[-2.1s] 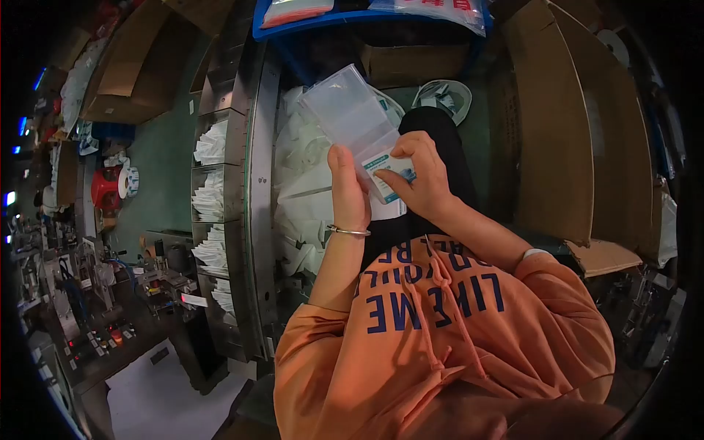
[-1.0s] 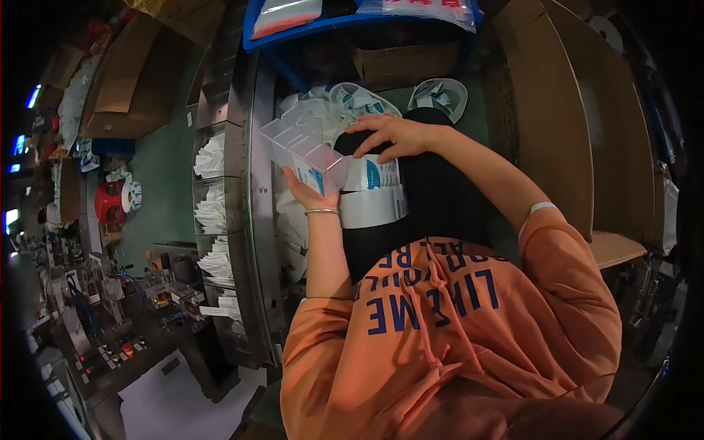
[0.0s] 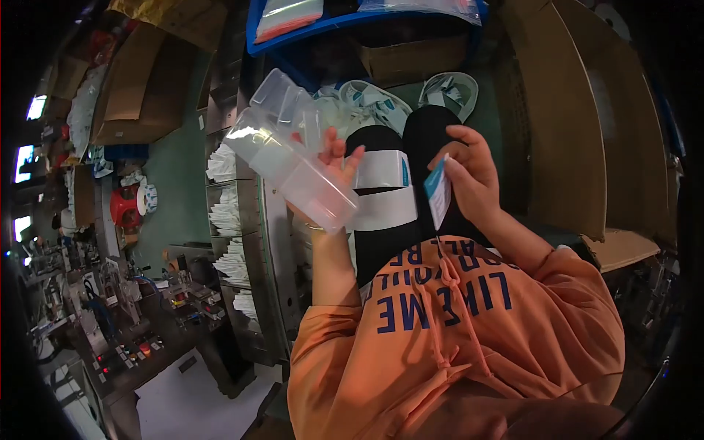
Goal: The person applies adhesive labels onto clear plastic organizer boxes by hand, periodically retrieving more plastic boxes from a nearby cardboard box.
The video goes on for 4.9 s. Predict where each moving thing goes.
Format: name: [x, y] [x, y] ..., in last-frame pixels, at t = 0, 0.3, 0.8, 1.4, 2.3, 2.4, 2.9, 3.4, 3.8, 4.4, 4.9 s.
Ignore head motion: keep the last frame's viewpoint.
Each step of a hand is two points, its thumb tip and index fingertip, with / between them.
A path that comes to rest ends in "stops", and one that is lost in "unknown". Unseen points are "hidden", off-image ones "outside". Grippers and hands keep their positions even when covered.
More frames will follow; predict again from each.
stack of clear plastic boxes: [290, 159] [309, 171] [317, 171] [290, 165] [360, 186] [328, 188] [305, 190] [316, 188] [320, 180] [366, 154] [364, 153]
teal and white barcode label: [438, 192] [377, 207] [372, 210] [347, 205] hidden hidden hidden hidden hidden hidden hidden
teal and white front label: hidden hidden hidden hidden hidden hidden [397, 212] [396, 212] [444, 222] [394, 189] [392, 187]
barcode label backing strip: [381, 169] [381, 169] [381, 169] [381, 169] [381, 169] [381, 169] [362, 175] [369, 174] stops
left hand: [275, 171]/[300, 134] [300, 186]/[328, 137] [306, 176]/[336, 137] [305, 184]/[327, 147] [335, 204]/[347, 169] [307, 205]/[324, 174] [287, 209]/[295, 183] [296, 208]/[316, 176] [308, 194]/[317, 172] [336, 168]/[350, 149] [338, 173]/[347, 153]
right hand: [445, 163]/[444, 137] [371, 195]/[378, 179] [362, 215]/[372, 188] [388, 261]/[374, 181] [439, 63]/[430, 46] [412, 158]/[402, 154] [391, 200]/[375, 199] [393, 206]/[390, 204] [458, 210]/[455, 208] [385, 188]/[396, 169] [385, 190]/[393, 171]

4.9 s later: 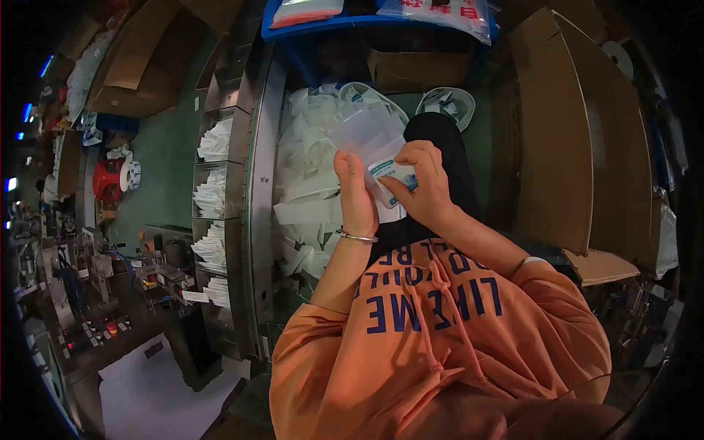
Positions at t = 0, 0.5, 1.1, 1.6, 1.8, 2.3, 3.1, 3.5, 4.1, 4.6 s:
stack of clear plastic boxes: [368, 143] [347, 146] [317, 151] [321, 149] [318, 150] [315, 171] [326, 181] [318, 174] [389, 153] [394, 174]
teal and white front label: [392, 179] [367, 161] [315, 171] [322, 171] [321, 173] hidden hidden hidden hidden hidden
teal and white barcode label: hidden hidden [384, 168] [387, 174] [425, 175] [390, 193] [366, 202] [350, 206] hidden hidden
left hand: [341, 158]/[350, 142] [309, 148]/[330, 131] [286, 158]/[306, 135] [289, 155]/[311, 133] [286, 156]/[309, 136] [285, 162]/[319, 125] [306, 165]/[346, 132] [310, 168]/[341, 133] [311, 141]/[335, 96] [372, 178]/[356, 143]
right hand: [384, 181]/[397, 162] [402, 248]/[402, 246] [379, 155]/[361, 152] [389, 165]/[385, 162] [447, 175]/[446, 170] [393, 171]/[397, 155] [360, 203]/[371, 178] [352, 264]/[349, 193] [432, 216]/[443, 161] outside

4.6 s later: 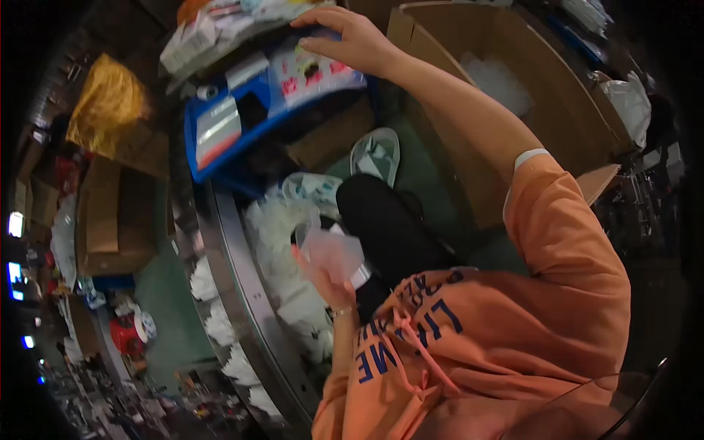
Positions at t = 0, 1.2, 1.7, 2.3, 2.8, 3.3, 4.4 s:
stack of clear plastic boxes: [330, 255] [270, 282] [288, 276] [279, 284] [292, 270] [307, 255] [289, 256]
teal and white front label: hidden [309, 295] [309, 295] [309, 295] [350, 290] [310, 269] [285, 262]
barcode label backing strip: hidden [311, 255] [315, 249] [325, 246] stops
front label backing strip: [359, 275] [321, 289] [340, 277] stops
left hand: [311, 270]/[292, 246] [251, 301]/[251, 273] [268, 295]/[271, 265] [262, 300]/[266, 273] [267, 279]/[258, 264] [275, 267]/[281, 248] [253, 269]/[265, 244]
right hand: [300, 45]/[291, 21] [334, 277]/[304, 273] [338, 269]/[319, 268] [332, 274]/[326, 277] [363, 261]/[354, 254] [316, 266]/[312, 248] [324, 238]/[313, 236]

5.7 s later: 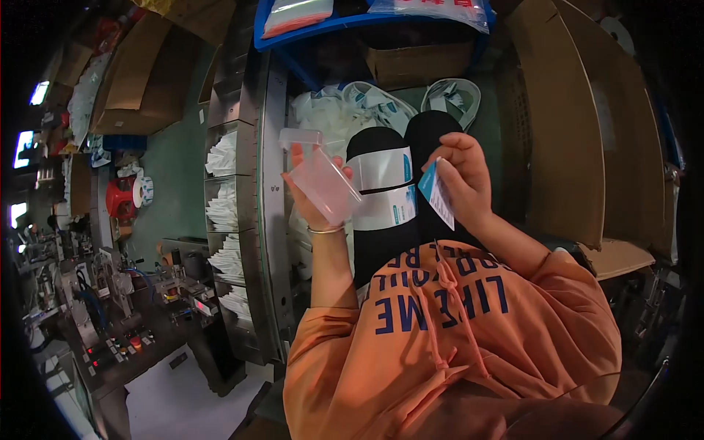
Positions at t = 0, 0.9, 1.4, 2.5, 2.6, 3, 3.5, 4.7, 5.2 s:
stack of clear plastic boxes: [323, 184] [339, 217] [327, 208] hidden hidden hidden hidden hidden hidden
long stack of clear plastic boxes: hidden hidden hidden [574, 111] [574, 111] [597, 39] [314, 154] [297, 147] [338, 113]
teal and white barcode label: [437, 195] [368, 213] [356, 215] hidden hidden hidden hidden hidden hidden
teal and white front label: hidden hidden hidden [410, 205] [410, 205] [410, 205] [410, 205] [448, 225] [395, 186]
left hand: [275, 183]/[299, 142] [302, 181]/[326, 151] [287, 194]/[304, 163] [335, 135]/[329, 113] [363, 124]/[358, 102] [483, 127]/[471, 66] [326, 195]/[340, 161] [305, 189]/[318, 167] [329, 162]/[350, 143]
right hand: [437, 165]/[438, 146] [359, 223]/[371, 191] [378, 261]/[382, 184] [556, 139]/[573, 132] [557, 141]/[577, 130] [626, 90]/[631, 62] [466, 155]/[460, 146] [460, 218]/[460, 215] [386, 186]/[398, 168]

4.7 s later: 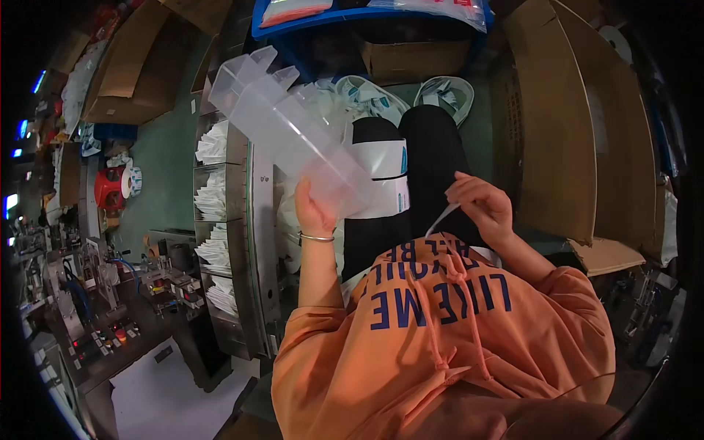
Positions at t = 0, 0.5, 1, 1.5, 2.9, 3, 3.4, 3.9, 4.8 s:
long stack of clear plastic boxes: [292, 134] [336, 100] [325, 158] [316, 211] [298, 211] [297, 209] [289, 243] [289, 255] [258, 278]
teal and white front label: [443, 217] [391, 175] [388, 176] [363, 266] [314, 253] [314, 252] hidden hidden hidden
teal and white barcode label: hidden hidden hidden hidden [390, 262] [419, 269] [393, 310] [355, 328] [324, 325]
left hand: [298, 176]/[312, 155] [326, 148]/[346, 130] unknown
right hand: [456, 209]/[458, 206] [383, 173]/[397, 155] [378, 179]/[391, 158] [374, 272]/[387, 267] [409, 266]/[406, 265] [438, 274]/[438, 275] [404, 290]/[409, 280] [350, 324]/[358, 306] [360, 362]/[361, 312]

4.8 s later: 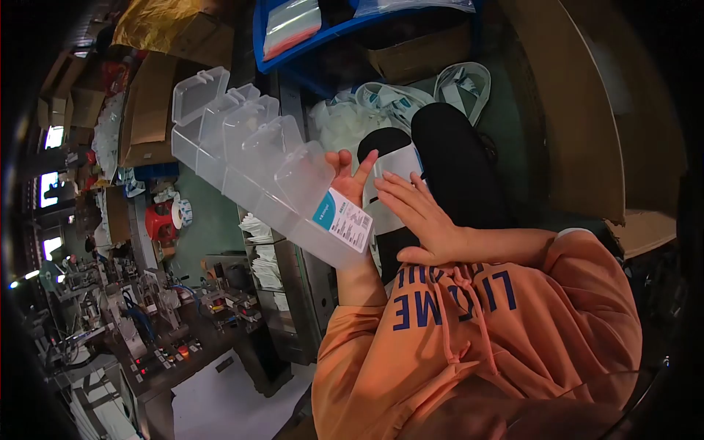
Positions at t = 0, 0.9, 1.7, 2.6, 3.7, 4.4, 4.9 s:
long stack of clear plastic boxes: [269, 176] [330, 171] [324, 188] [336, 142] [335, 141] [322, 170] [322, 170]
teal and white front label: hidden hidden [407, 213] [387, 190] [389, 180] [347, 194] [351, 185]
barcode label backing strip: [396, 165] [396, 165] [379, 173] hidden hidden [378, 180] [378, 180]
left hand: [300, 189]/[311, 162] [318, 205]/[332, 160] [310, 213]/[330, 179] [324, 173]/[344, 152] [319, 174]/[340, 147] [302, 189]/[322, 162] [302, 188]/[322, 162]
right hand: [394, 264]/[379, 194] outside [399, 202]/[398, 201] [381, 187]/[384, 168] [430, 126]/[436, 107] [393, 162]/[374, 160] [410, 162]/[402, 162]

